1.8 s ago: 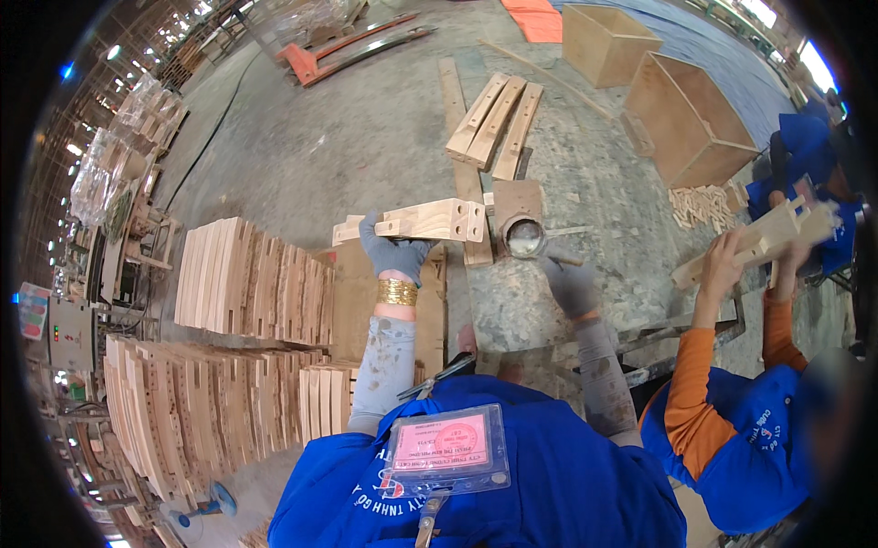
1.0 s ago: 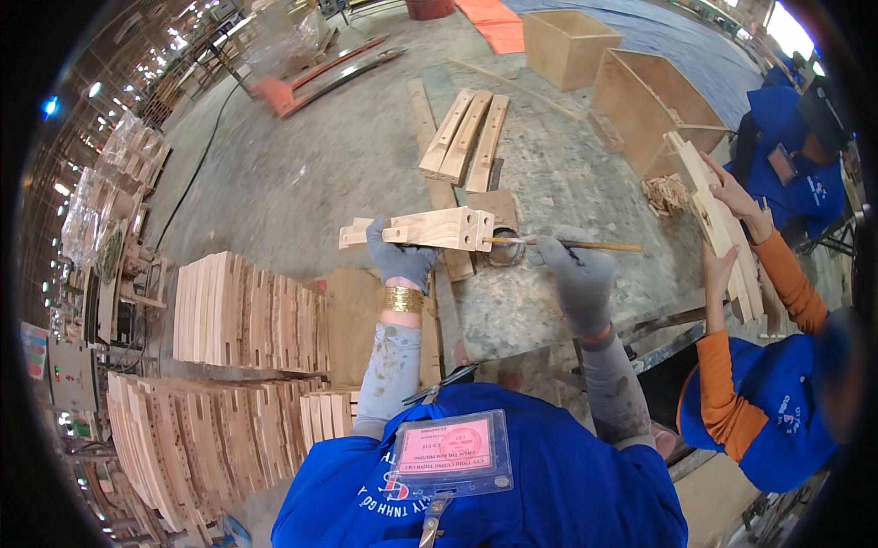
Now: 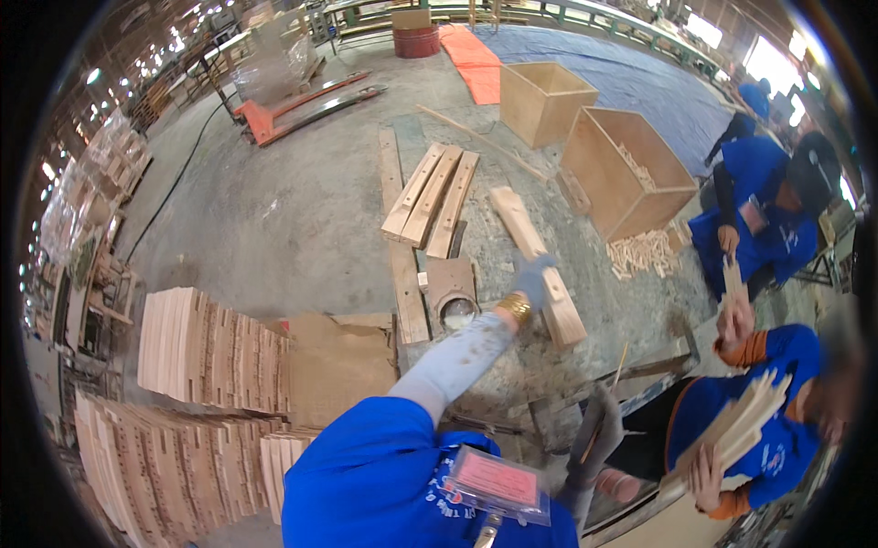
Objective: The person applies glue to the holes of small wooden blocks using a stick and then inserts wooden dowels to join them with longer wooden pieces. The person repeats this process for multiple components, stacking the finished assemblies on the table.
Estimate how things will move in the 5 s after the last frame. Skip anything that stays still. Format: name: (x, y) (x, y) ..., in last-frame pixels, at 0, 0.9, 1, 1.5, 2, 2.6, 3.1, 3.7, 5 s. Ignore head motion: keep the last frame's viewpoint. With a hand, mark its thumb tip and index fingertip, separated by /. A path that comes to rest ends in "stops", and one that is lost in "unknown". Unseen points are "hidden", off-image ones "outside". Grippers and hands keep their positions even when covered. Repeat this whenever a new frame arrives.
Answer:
thin wooden glue stick: (605, 400) (435, 213) (434, 207) hidden hidden (434, 161) (464, 234) (491, 305) (559, 276)
bundle of drilled wooden pieces: (536, 266) (570, 267) stops
bundle of drilled wooden pieces: (421, 193) (417, 194) (418, 192) (374, 180) (360, 164) (414, 166) (401, 166) (367, 338) (461, 340)
left hand: (553, 257)/(540, 248) (404, 234)/(386, 223) (400, 232)/(384, 222) (343, 206)/(353, 202) (339, 175)/(326, 168) (403, 179)/(403, 130) (402, 153)/(386, 126) (395, 365)/(340, 309) (479, 381)/(455, 326)
right hand: (600, 401)/(604, 390) (405, 246)/(415, 216) (400, 247)/(413, 218) (401, 242)/(402, 220) (407, 224)/(396, 213) (410, 171)/(415, 138) (458, 174)/(472, 145) (473, 312)/(478, 314) (502, 292)/(518, 293)

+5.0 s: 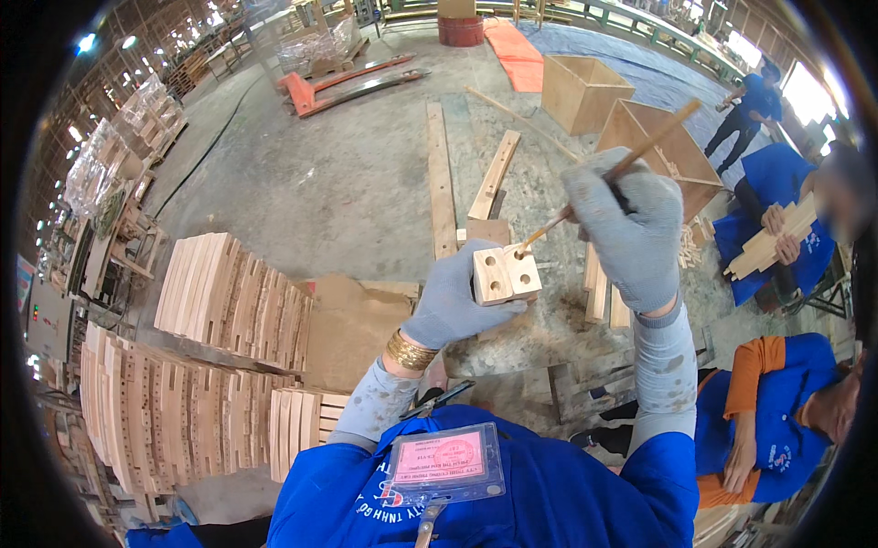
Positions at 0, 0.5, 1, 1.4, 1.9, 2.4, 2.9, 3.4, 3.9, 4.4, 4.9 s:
thin wooden glue stick: (610, 174) (565, 177) (608, 185) (571, 203) (622, 193) (509, 247) (536, 248) (549, 161) (493, 162) (530, 174) (494, 198)
bundle of drilled wooden pieces: (505, 274) (504, 275) (502, 274) (501, 275) (463, 269) (434, 274) (437, 268) (476, 254) stops
left hand: (520, 307)/(504, 254) (518, 306)/(500, 255) (520, 307)/(502, 252) (520, 309)/(502, 253) (488, 299)/(460, 250) (463, 303)/(427, 254) (468, 296)/(434, 249) (497, 284)/(472, 237) stops
right hand: (567, 178)/(576, 191) (524, 204)/(540, 200) (570, 195)/(576, 209) (538, 243)/(535, 230) (596, 188)/(587, 191) (494, 257)/(505, 263) (525, 251)/(522, 261) (517, 168)/(514, 182) (462, 202)/(470, 189) (491, 200)/(508, 213) (479, 236)/(472, 220)

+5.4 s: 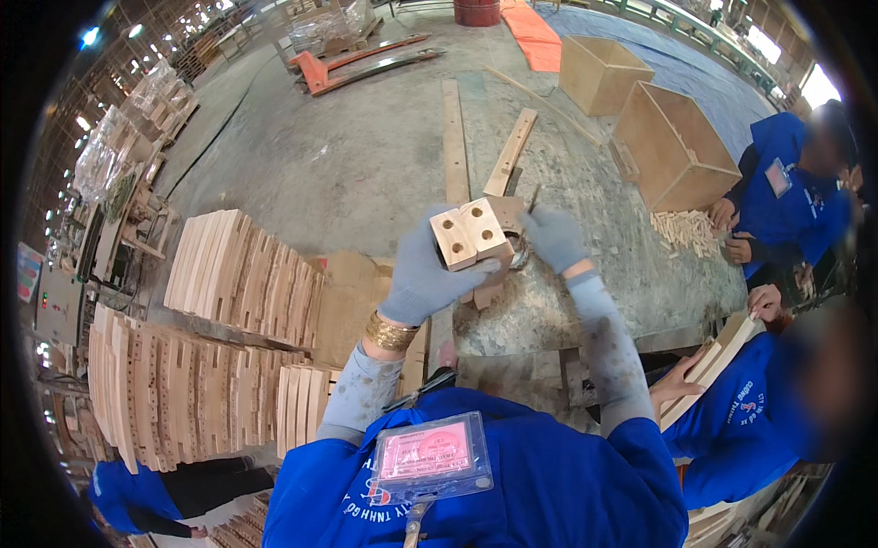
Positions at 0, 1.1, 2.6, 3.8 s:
thin wooden glue stick: (532, 203) (572, 135) (543, 235) (544, 257)
bundle of drilled wooden pieces: (471, 236) (481, 231) (503, 218) (399, 252)
left hand: (498, 265)/(469, 215) (505, 260)/(479, 212) (508, 279)/(487, 181) (351, 238)/(375, 232)
right hand: (523, 215)/(533, 222) (525, 150)/(531, 157) (478, 266)/(534, 202) (531, 256)/(529, 265)

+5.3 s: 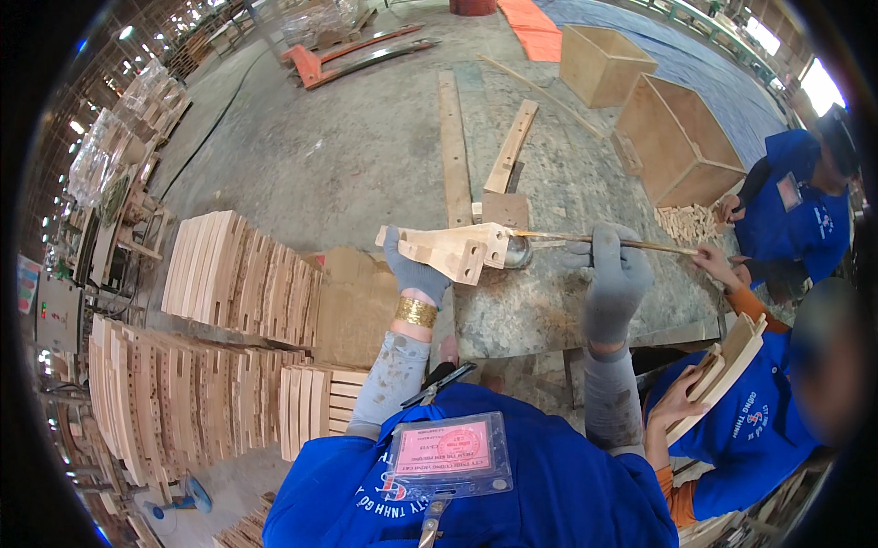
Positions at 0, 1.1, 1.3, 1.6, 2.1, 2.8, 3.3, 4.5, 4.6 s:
thin wooden glue stick: (601, 241) (600, 269) (571, 247) (543, 242) (559, 257) (565, 258) (581, 263) (674, 303) (687, 298)
bundle of drilled wooden pieces: (446, 249) (439, 242) (432, 243) (427, 248) (424, 244) (437, 246) (437, 242) (479, 218) (500, 203)
left hand: (391, 226)/(425, 221) (379, 224)/(415, 214) (372, 228)/(411, 217) (370, 230)/(409, 220) (368, 232)/(404, 222) (386, 227)/(419, 222) (385, 223)/(418, 217) (460, 192)/(469, 182) (501, 190)/(502, 178)
right hand: (601, 231)/(588, 233) (591, 266)/(587, 257) (556, 247)/(554, 250) (528, 242)/(530, 250) (566, 256)/(553, 254) (546, 250)/(540, 248) (567, 257)/(558, 252) (657, 318)/(660, 302) (686, 319)/(687, 300)

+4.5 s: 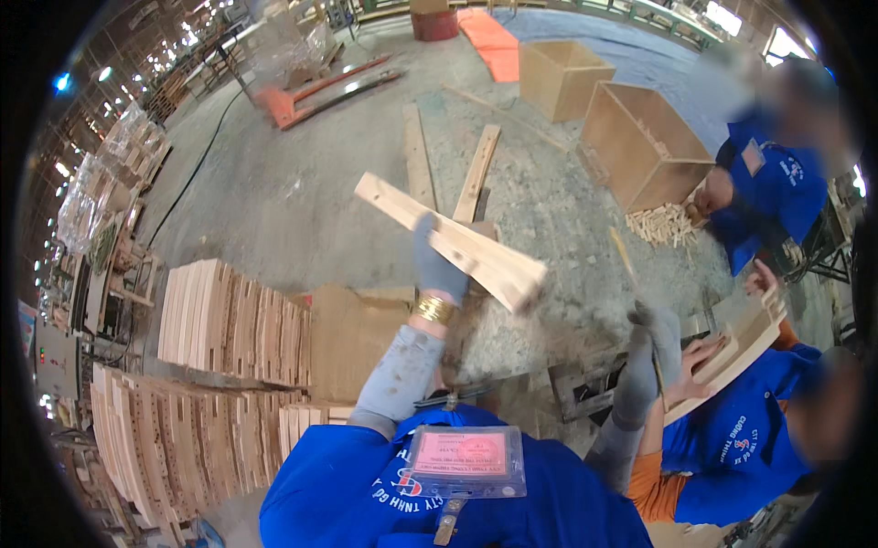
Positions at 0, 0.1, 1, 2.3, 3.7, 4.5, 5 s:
thin wooden glue stick: (642, 308) (659, 301) (643, 331) hidden hidden (319, 391) (344, 409)
bundle of drilled wooden pieces: (450, 242) (474, 224) (586, 240) hidden hidden hidden hidden
large bunch of curved wooden pieces: hidden hidden hidden (367, 425) (323, 435) (333, 444) (343, 445)
left hand: (428, 220)/(438, 209) (468, 214)/(471, 201) (611, 254)/(592, 222) (393, 419)/(391, 422) (328, 441)/(337, 435) (334, 447)/(341, 441) (347, 455)/(364, 466)
right hand: (626, 325)/(627, 309) (659, 322)/(658, 303) (636, 345)/(630, 337) (441, 316)/(439, 304) (292, 401)/(289, 392) (325, 412)/(323, 399) (350, 432)/(344, 416)

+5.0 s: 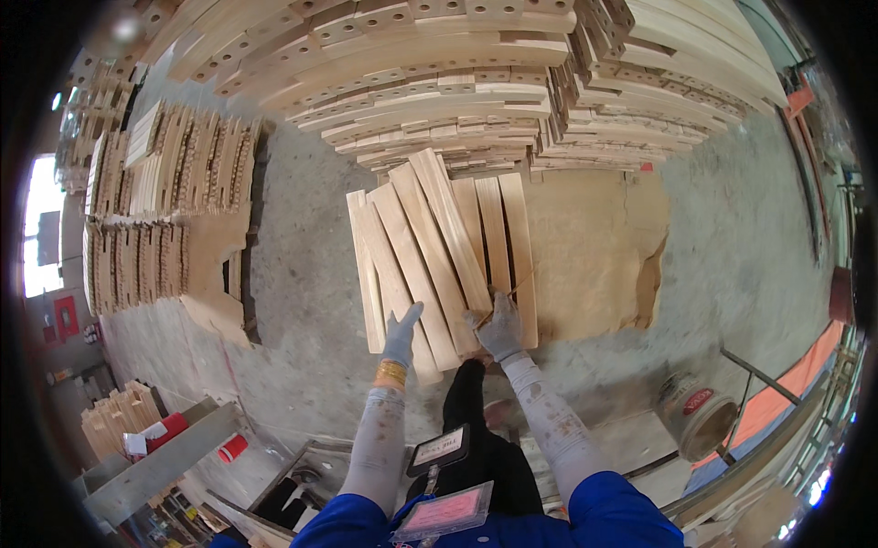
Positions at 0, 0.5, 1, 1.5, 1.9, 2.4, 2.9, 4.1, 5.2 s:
thin wooden glue stick: (505, 296) (510, 307) (516, 319) (632, 428) (724, 519) hidden hidden hidden hidden
large bunch of curved wooden pieces: (425, 263) (437, 289) (421, 277) (458, 307) (772, 391) hidden (762, 491) outside outside
left hand: (418, 305)/(399, 307) (410, 334)/(430, 331) (400, 352)/(418, 350) (462, 350)/(471, 344) (671, 398)/(657, 365) (798, 490)/(797, 463) (768, 477)/(766, 461) outside unknown
right hand: (466, 311)/(491, 291) (483, 338)/(509, 314) (460, 342)/(494, 318) (481, 423)/(517, 393) outside/(727, 509) unknown

